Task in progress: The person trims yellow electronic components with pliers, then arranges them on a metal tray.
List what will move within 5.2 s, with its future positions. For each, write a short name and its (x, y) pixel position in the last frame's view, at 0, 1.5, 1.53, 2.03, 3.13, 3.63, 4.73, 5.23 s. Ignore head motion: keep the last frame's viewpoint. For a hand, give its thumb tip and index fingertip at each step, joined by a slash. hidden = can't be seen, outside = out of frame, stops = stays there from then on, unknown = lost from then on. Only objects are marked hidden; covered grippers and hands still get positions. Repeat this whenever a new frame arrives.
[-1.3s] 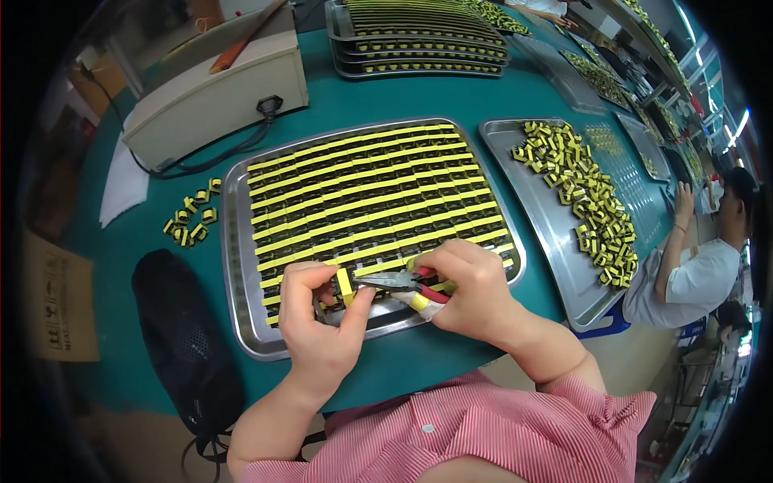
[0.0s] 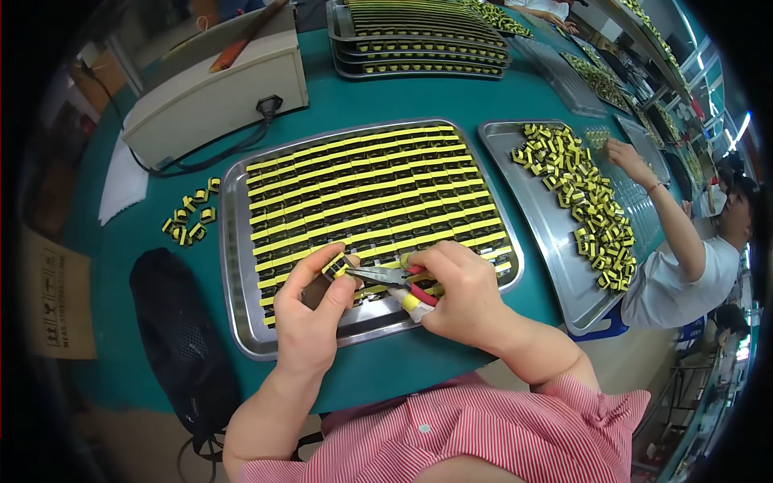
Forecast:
red-handled needle-nose pliers: (397, 278) (399, 355) (398, 355) (392, 353) (387, 371) (378, 376) (517, 211) (499, 226)
flat brown rectangular pad: (316, 291) (345, 311) (344, 312) (351, 319) (360, 327) hidden (343, 318) hidden
yellow and black electronic component: (337, 267) (376, 318) (375, 319) (372, 319) (369, 326) hidden (376, 295) hidden
left hand: (348, 279)/(339, 246) (295, 266)/(358, 242) (293, 268)/(360, 243) (306, 280)/(369, 249) (329, 278)/(388, 261) (342, 294)/(362, 266) (372, 310)/(369, 272) (374, 323)/(382, 303)
right hand: (407, 291)/(415, 264) (412, 324)/(393, 305) (412, 324)/(392, 307) (409, 326)/(387, 307) (403, 345)/(379, 323) (395, 351)/(390, 326) (472, 230)/(464, 201) (453, 256)/(454, 216)

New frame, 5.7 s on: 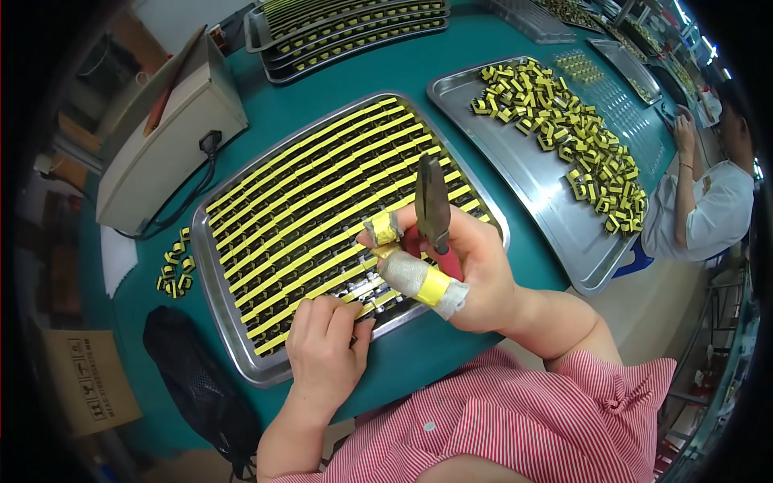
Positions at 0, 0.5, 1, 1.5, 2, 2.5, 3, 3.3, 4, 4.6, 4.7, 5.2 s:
red-handled needle-nose pliers: (435, 225) (398, 257) (356, 311) (345, 348) (350, 356) (350, 351) (340, 335) (338, 318) (460, 108) (405, 82) (368, 139) (364, 242)
flat brown rectangular pad: hidden hidden hidden hidden hidden hidden hidden hidden hidden (312, 344) (298, 328) (312, 322)
yellow and black electronic component: (479, 106) (479, 106) (479, 106) (479, 106) (479, 106) (479, 106) (479, 106) (479, 106) (438, 112) (386, 122) (344, 199) (348, 296)
left hand: (361, 325)/(358, 309) (357, 329)/(354, 317) (369, 351)/(366, 341) (385, 374)/(382, 365) (390, 379)/(392, 366) (392, 377)/(389, 365) (376, 366)/(376, 357) (386, 369)/(381, 360) (390, 352)/(383, 347) (338, 321)/(328, 300) (323, 310)/(309, 276) (351, 315)/(338, 273)
right hand: (389, 274)/(382, 226) (369, 300)/(367, 253) (357, 330)/(348, 285) (363, 357)/(349, 322) (365, 356)/(358, 321) (364, 360)/(358, 323) (361, 344)/(351, 310) (370, 319)/(360, 298) (480, 115)/(474, 106) (393, 130)/(384, 95) (362, 213)/(339, 162) (358, 300)/(343, 251)

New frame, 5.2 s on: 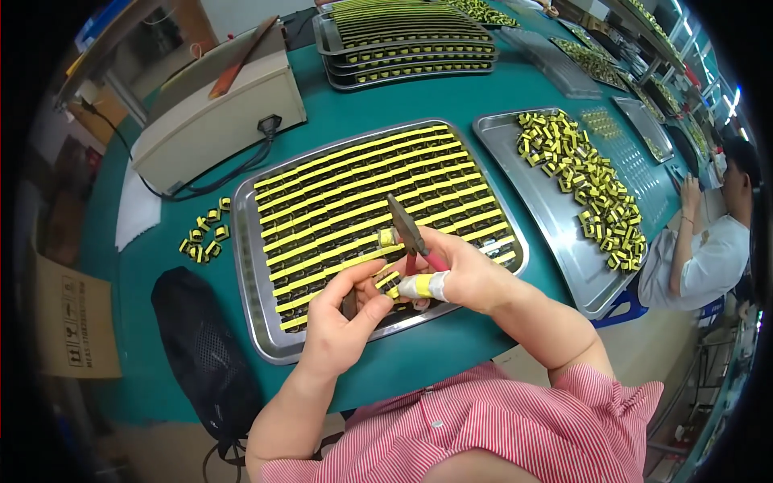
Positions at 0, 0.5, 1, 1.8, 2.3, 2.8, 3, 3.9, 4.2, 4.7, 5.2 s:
red-handled needle-nose pliers: (412, 238) (427, 265) (414, 261) (414, 261) (419, 263) (413, 259) (416, 258) (414, 269) stops
flat brown rectangular pad: (349, 303) (330, 299) (326, 296) (328, 295) (330, 302) (328, 298) (329, 294) (332, 304) (329, 294) (330, 292) (333, 299)
yellow and black electronic component: (389, 284) (354, 277) (349, 273) (350, 271) (351, 276) (350, 272) (351, 270) (352, 278) (349, 269) (351, 268) (356, 274)
left hand: (388, 301)/(382, 262) (353, 287)/(347, 260) (364, 288)/(349, 260) (370, 285)/(347, 258) (370, 289)/(348, 266) (369, 284)/(350, 261) (366, 281)/(353, 260) (373, 289)/(348, 268) (368, 281)/(350, 257) (359, 282)/(349, 257) (374, 287)/(353, 262)
right hand: (401, 286)/(388, 245) (416, 281)/(424, 253) (422, 270)/(435, 245) (421, 272)/(434, 246) (435, 270)/(436, 247) (422, 269)/(431, 247) (418, 271)/(430, 244) (425, 278)/(435, 257) (418, 274)/(429, 248) (418, 272)/(432, 246) (430, 272)/(439, 251)

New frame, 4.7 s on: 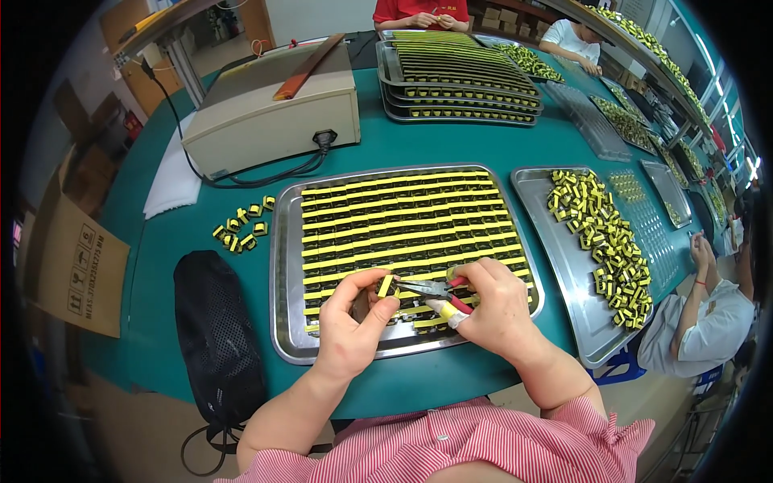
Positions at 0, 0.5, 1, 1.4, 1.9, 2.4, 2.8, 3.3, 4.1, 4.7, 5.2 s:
red-handled needle-nose pliers: (438, 290) (441, 294) (461, 281) (459, 283) (468, 277) (438, 352) (431, 368) (422, 372) (408, 380) (463, 308) (550, 232)
flat brown rectangular pad: (360, 305) (361, 313) (367, 307) (383, 328) (378, 330) (382, 332) (386, 337) (388, 336) (394, 347) (378, 334) (338, 318)
yellow and black electronic component: (386, 286) (390, 292) (395, 291) (417, 316) (426, 317) (412, 328) (407, 339) (404, 339) (411, 331) (416, 325) (372, 308)
left hand: (389, 301)/(384, 277) (402, 308)/(387, 282) (397, 306)/(395, 278) (417, 331)/(422, 297) (415, 326)/(419, 294) (360, 285)/(398, 273) (358, 286)/(404, 273) (363, 291)/(407, 276) (378, 300)/(420, 286) (415, 342)/(418, 302) (370, 326)/(373, 292)
right hand: (442, 302)/(459, 280) (453, 303)/(466, 286) (444, 297)/(442, 277) (435, 314)/(417, 316) (448, 310)/(424, 301) (429, 339)/(424, 313) (431, 340)/(419, 328) (433, 346)/(418, 327) (425, 361)/(412, 336) (432, 337)/(427, 291) (536, 239)/(497, 229)

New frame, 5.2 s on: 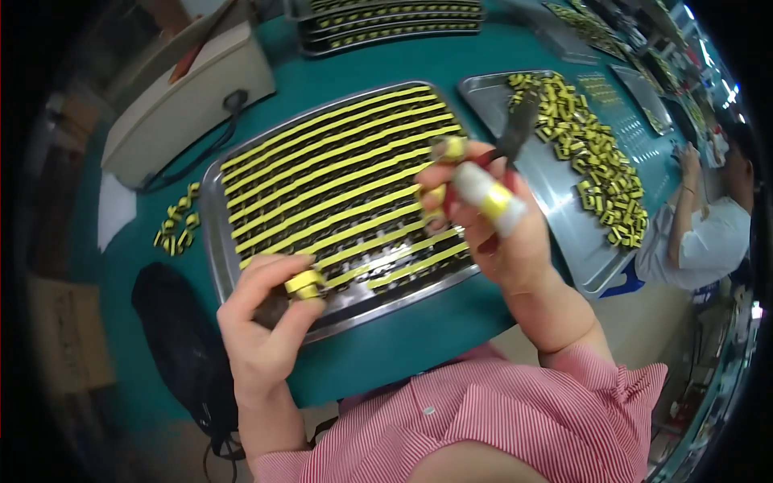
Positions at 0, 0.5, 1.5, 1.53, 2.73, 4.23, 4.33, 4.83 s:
red-handled needle-nose pliers: (511, 145) (502, 152) (485, 170) (485, 171) (513, 106) (390, 269) (379, 271) (387, 240)
flat brown rectangular pad: (271, 309) hidden hidden hidden hidden (321, 293) (313, 294) (291, 289)
yellow and black electronic component: (306, 286) (352, 303) hidden hidden hidden hidden hidden hidden
yellow and black electronic component: hidden hidden hidden hidden hidden (359, 281) (356, 288) (323, 263)
left hand: (311, 307)/(301, 268) (353, 318)/(345, 298) (351, 312)/(348, 300) (350, 312)/(348, 300) (356, 303)/(342, 278) (355, 294)/(347, 260) (348, 290)/(343, 258) (317, 275)/(318, 242)
right hand: (492, 157)/(437, 152) (454, 188)/(431, 160) (436, 204)/(421, 173) (435, 205)/(421, 173) (516, 124)/(522, 115) (370, 307)/(365, 249) (373, 299)/(371, 243) (392, 253)/(409, 222)

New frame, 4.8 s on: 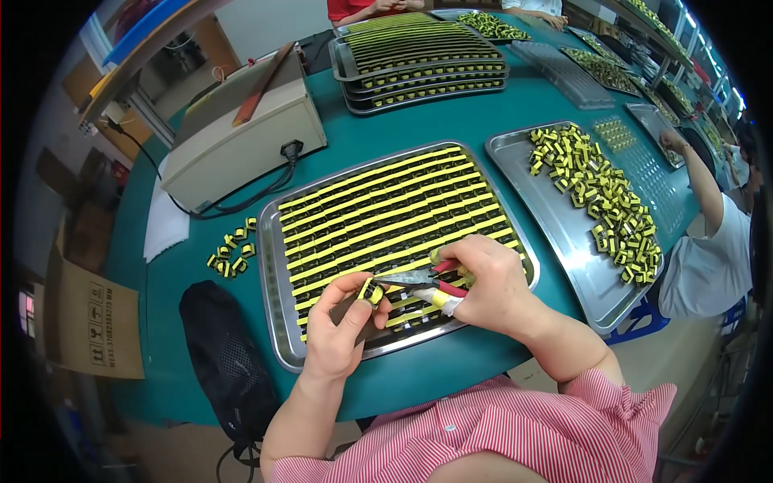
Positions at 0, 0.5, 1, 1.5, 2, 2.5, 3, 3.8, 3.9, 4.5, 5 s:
red-handled needle-nose pliers: (425, 278) (423, 278) (423, 280) (422, 282) (427, 284) (423, 283) (430, 287) (430, 280) (430, 280) (436, 264) (430, 342)
flat brown rectangular pad: (342, 310) (342, 307) (341, 306) (342, 308) (346, 320) (343, 315) (350, 320) (347, 309) (347, 309) (373, 323) (375, 332)
yellow and black electronic component: (371, 292) (369, 288) (367, 286) (368, 286) (372, 291) (369, 291) (375, 293) (375, 291) (375, 291) (407, 307) (399, 324)
left hand: (366, 301)/(368, 275) (367, 301)/(366, 276) (370, 301)/(365, 275) (376, 304)/(365, 278) (379, 307)/(364, 283) (379, 306)/(364, 283) (381, 306)/(366, 285) (368, 298)/(375, 276) (371, 297)/(376, 276) (405, 322)/(407, 289) (330, 289)/(389, 273)
right hand: (429, 289)/(443, 263) (431, 288)/(445, 261) (430, 289)/(443, 263) (430, 291)/(444, 263) (437, 288)/(450, 264) (427, 295)/(445, 265) (435, 294)/(449, 273) (431, 291)/(445, 270) (432, 291)/(446, 270) (422, 293)/(405, 300) (418, 333)/(407, 312)

